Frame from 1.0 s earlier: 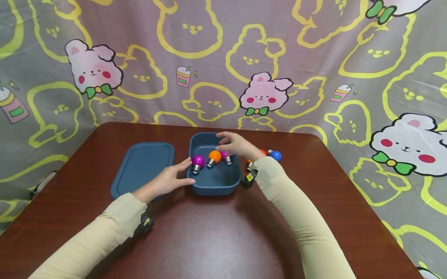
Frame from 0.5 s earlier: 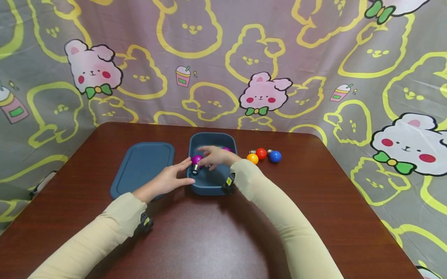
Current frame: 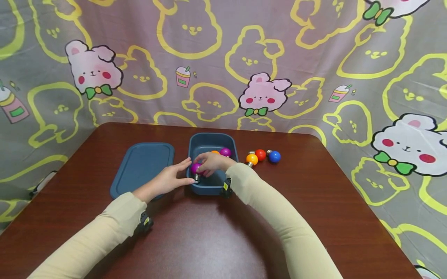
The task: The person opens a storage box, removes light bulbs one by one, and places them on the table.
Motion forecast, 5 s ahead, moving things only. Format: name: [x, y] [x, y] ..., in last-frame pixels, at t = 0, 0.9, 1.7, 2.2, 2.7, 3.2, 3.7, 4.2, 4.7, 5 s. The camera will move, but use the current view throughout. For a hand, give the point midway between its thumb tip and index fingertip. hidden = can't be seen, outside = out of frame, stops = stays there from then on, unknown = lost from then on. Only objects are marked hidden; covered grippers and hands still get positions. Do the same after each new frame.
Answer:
purple light bulb: [196, 170] [218, 156] [263, 156] [268, 168] [267, 168] [266, 168] [266, 168] stops
right hand: [194, 168] [216, 152] [264, 152] [267, 164] stops

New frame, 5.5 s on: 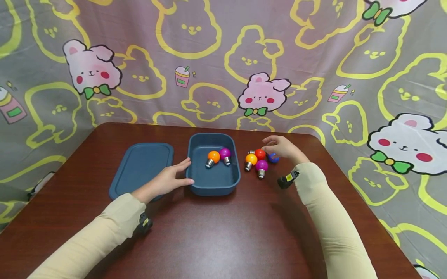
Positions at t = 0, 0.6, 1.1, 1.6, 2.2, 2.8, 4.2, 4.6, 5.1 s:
orange light bulb: [213, 158] [213, 158] [213, 158] [213, 159] [208, 164] [229, 144] [280, 166] stops
right hand: [262, 147] [225, 132] [209, 146] [206, 153] [205, 161] [227, 140] [281, 162] stops

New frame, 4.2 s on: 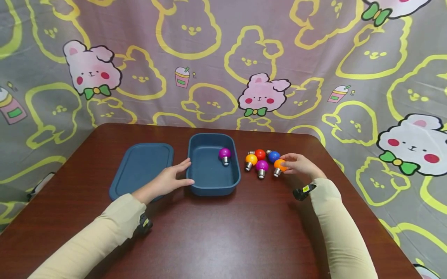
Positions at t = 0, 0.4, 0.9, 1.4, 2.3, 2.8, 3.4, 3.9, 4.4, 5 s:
orange light bulb: [280, 167] [280, 169] [280, 170] [280, 170] [281, 171] [283, 172] [286, 173] [287, 174] stops

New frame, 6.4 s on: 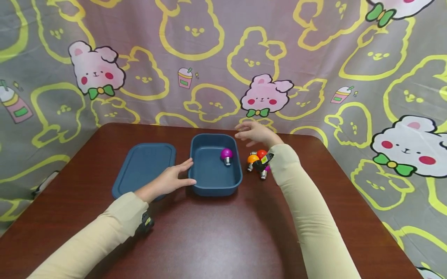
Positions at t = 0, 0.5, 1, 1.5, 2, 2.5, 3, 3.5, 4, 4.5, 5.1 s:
purple light bulb: [226, 156] [226, 156] [225, 157] [221, 159] [222, 148] [267, 133] [298, 153] [301, 164] stops
right hand: [235, 133] [218, 143] [212, 148] [214, 155] [219, 145] [267, 129] [299, 148] [301, 161] stops

